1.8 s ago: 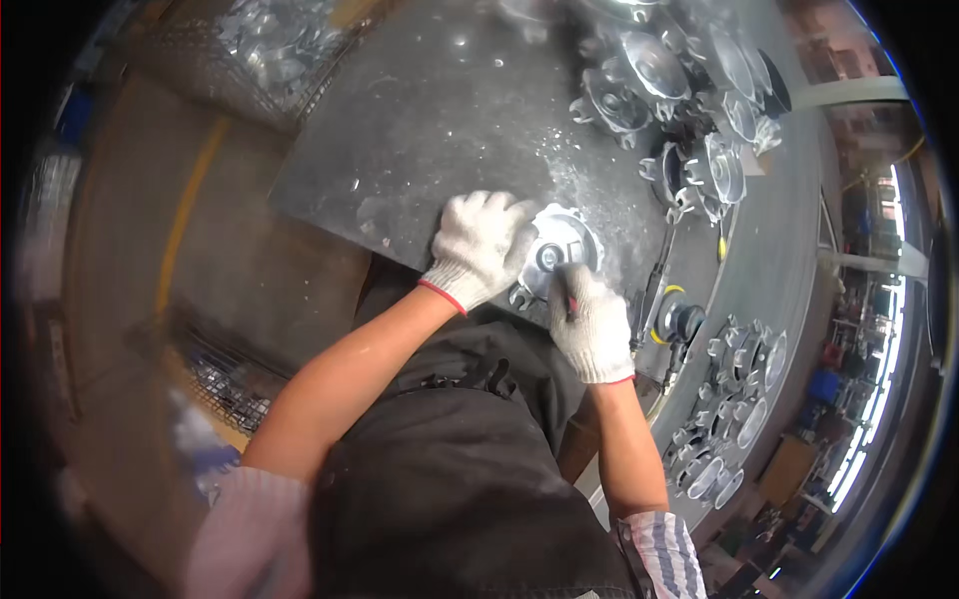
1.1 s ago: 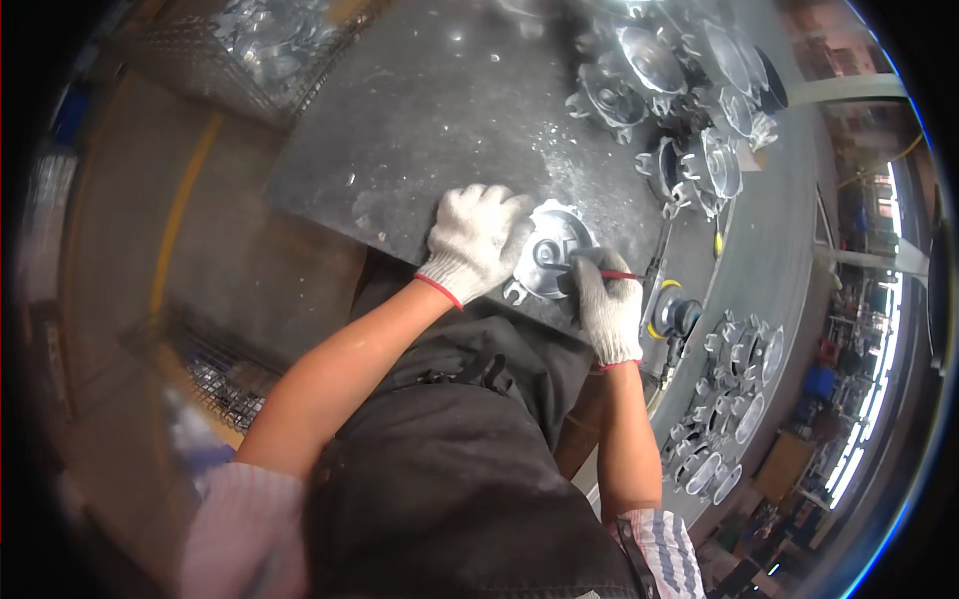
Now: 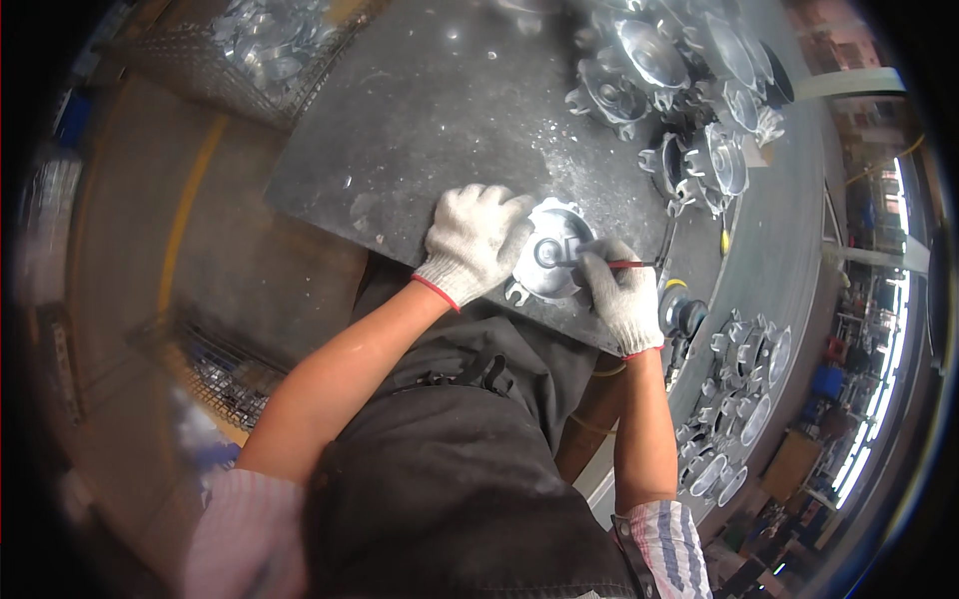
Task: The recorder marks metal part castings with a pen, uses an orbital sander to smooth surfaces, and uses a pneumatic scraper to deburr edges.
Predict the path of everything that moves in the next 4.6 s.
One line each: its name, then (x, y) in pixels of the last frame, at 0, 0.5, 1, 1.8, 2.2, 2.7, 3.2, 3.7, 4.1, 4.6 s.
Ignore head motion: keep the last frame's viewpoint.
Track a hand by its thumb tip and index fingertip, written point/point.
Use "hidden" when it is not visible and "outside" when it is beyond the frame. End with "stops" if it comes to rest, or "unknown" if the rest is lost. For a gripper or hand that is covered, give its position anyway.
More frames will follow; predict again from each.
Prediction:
red-handled pen-like scraper: (608, 264) (608, 261) (616, 253) (612, 269) (599, 268) (609, 268) (606, 266) (592, 270) (582, 268) (581, 264)
right hand: (585, 254)/(580, 260) (586, 252)/(580, 256) (590, 247)/(585, 248) (592, 252)/(584, 246) (576, 250)/(573, 247) (583, 248)/(578, 248) (583, 245)/(578, 245) (567, 248)/(561, 249) (555, 250)/(550, 253) (552, 246)/(552, 249)

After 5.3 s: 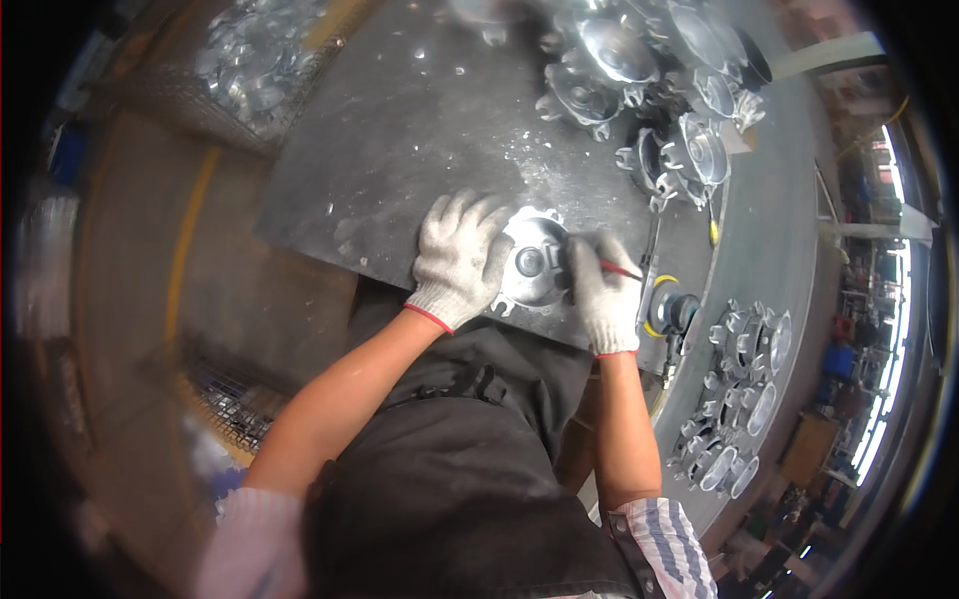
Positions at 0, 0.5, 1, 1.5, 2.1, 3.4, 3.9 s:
round silver metal casting: (529, 259) (531, 267) (508, 261) (507, 242) (353, 135) (481, 179) (474, 243)
red-handled pen-like scraper: (604, 264) (594, 259) (594, 282) (560, 277) (553, 276) stops
left hand: (510, 241)/(513, 205) (509, 245)/(512, 211) (481, 244)/(493, 209) (482, 285)/(498, 271) (324, 148)/(354, 128) (468, 223)/(473, 206) (466, 185)/(462, 162)
right hand: (577, 244)/(570, 246) (569, 241)/(569, 246) (589, 254)/(571, 250) (559, 260)/(575, 244) (551, 258)/(567, 242) stops

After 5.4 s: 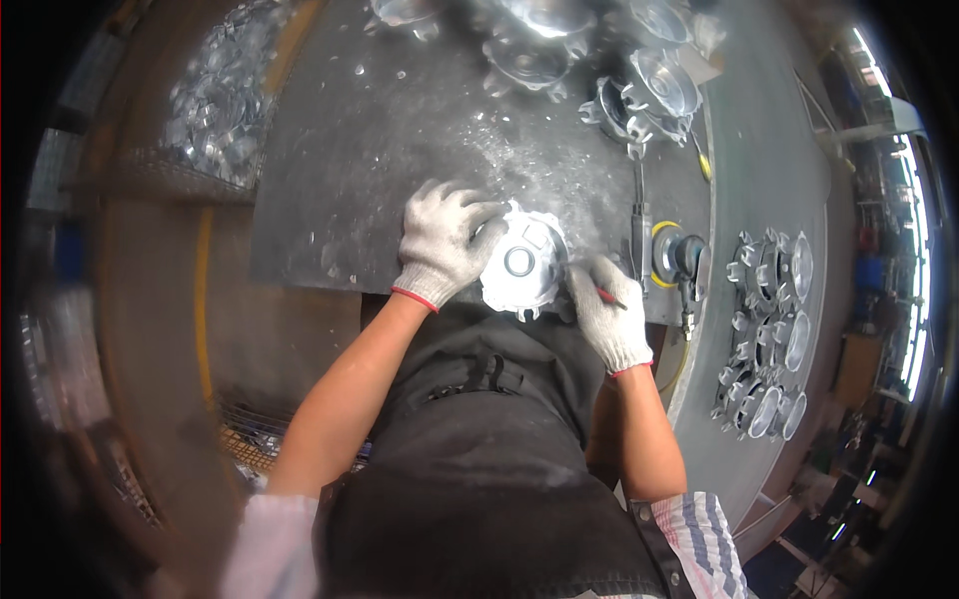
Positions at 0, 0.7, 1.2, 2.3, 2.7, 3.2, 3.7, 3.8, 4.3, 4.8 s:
red-handled pen-like scraper: (601, 294) (596, 293) (598, 287) (596, 288) (598, 292) (608, 293) (604, 291) (606, 294) (588, 288) (576, 279)
right hand: (571, 270)/(568, 270) (564, 274)/(559, 272) (566, 265)/(561, 268) (569, 260)/(561, 267) (572, 266)/(561, 270) (574, 268)/(564, 273) (574, 264)/(564, 271) (571, 265)/(562, 273) (557, 268)/(561, 265) (546, 258)/(555, 263)

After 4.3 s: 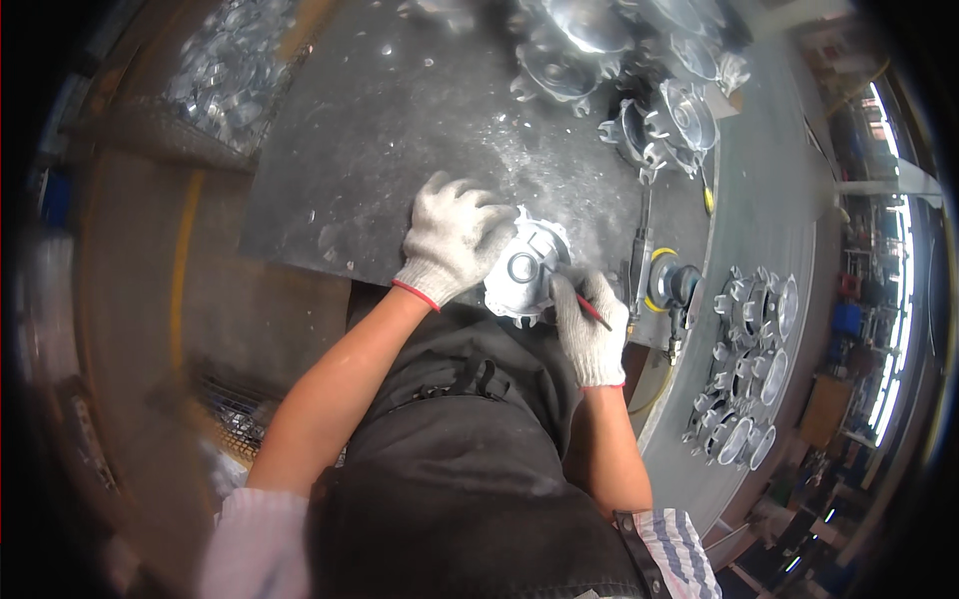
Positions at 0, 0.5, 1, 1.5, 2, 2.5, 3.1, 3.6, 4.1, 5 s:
red-handled pen-like scraper: (583, 302) (545, 289) (546, 284) (567, 263) (577, 271) (579, 278) (554, 298) (576, 294) (591, 283) (640, 296)
right hand: (556, 279)/(559, 277) (547, 268)/(553, 274) (562, 259)/(563, 269) (573, 246)/(571, 264) (583, 250)/(577, 258) (579, 256)/(574, 266) (556, 285)/(551, 288) (568, 279)/(561, 278) (581, 266)/(579, 274) (610, 268)/(607, 260)

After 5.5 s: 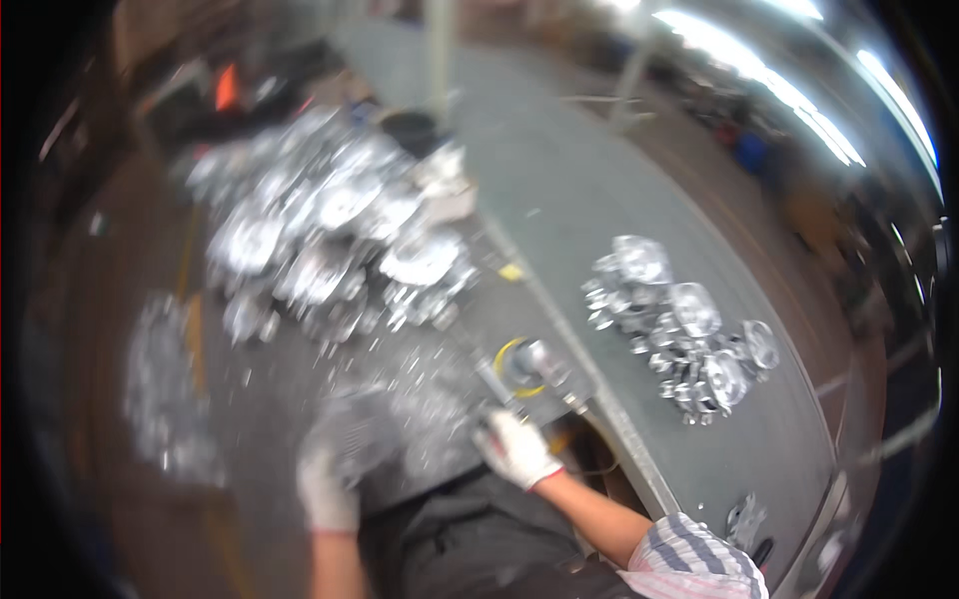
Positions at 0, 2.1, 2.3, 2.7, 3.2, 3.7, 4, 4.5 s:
round silver metal casting: (361, 431) (398, 452) (398, 452) (406, 455) (412, 459) (407, 461) (408, 462) (417, 453)
red-handled pen-like scraper: (496, 436) (438, 399) stops
left hand: (347, 437)/(347, 421) (365, 492)/(359, 472) (369, 495)/(347, 479) (378, 456)/(363, 435) (407, 461)/(364, 429) (380, 464)/(355, 443) (385, 463)/(363, 443) (394, 483)/(365, 463)
right hand: (474, 436)/(478, 412) (547, 384)/(541, 369) (493, 418)/(487, 399) (483, 401)/(483, 384) (485, 401)/(484, 387) (482, 405)/(482, 391) (513, 374)/(514, 347) (532, 352)/(545, 306)

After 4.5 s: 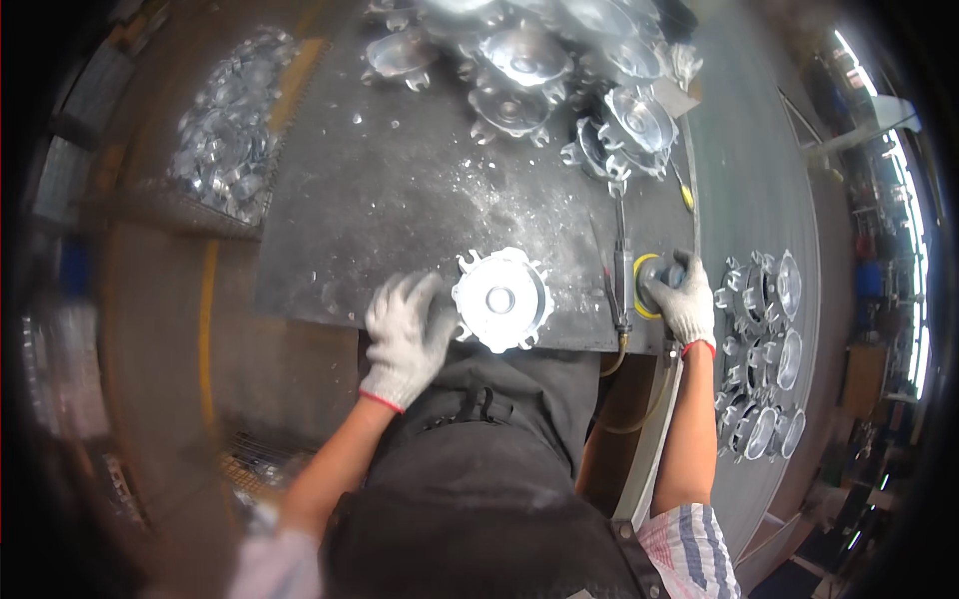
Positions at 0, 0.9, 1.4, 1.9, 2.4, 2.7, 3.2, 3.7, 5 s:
orbital sander with yellow pad: (659, 285) (548, 265) (536, 251) (530, 243) (567, 342) (552, 254) (543, 250) (570, 307) (558, 279)
left hand: (454, 316)/(439, 278) (471, 339)/(461, 304) (492, 296)/(477, 254) (490, 295)/(476, 254) (492, 279)/(478, 241) (488, 272)/(496, 240) stops
right hand: (655, 280)/(687, 252) (540, 274)/(559, 234) (530, 253)/(551, 215) (521, 242)/(546, 207) (565, 341)/(588, 300) (542, 257)/(569, 225) (535, 252)/(563, 219) (560, 314)/(591, 273) (558, 292)/(571, 257)

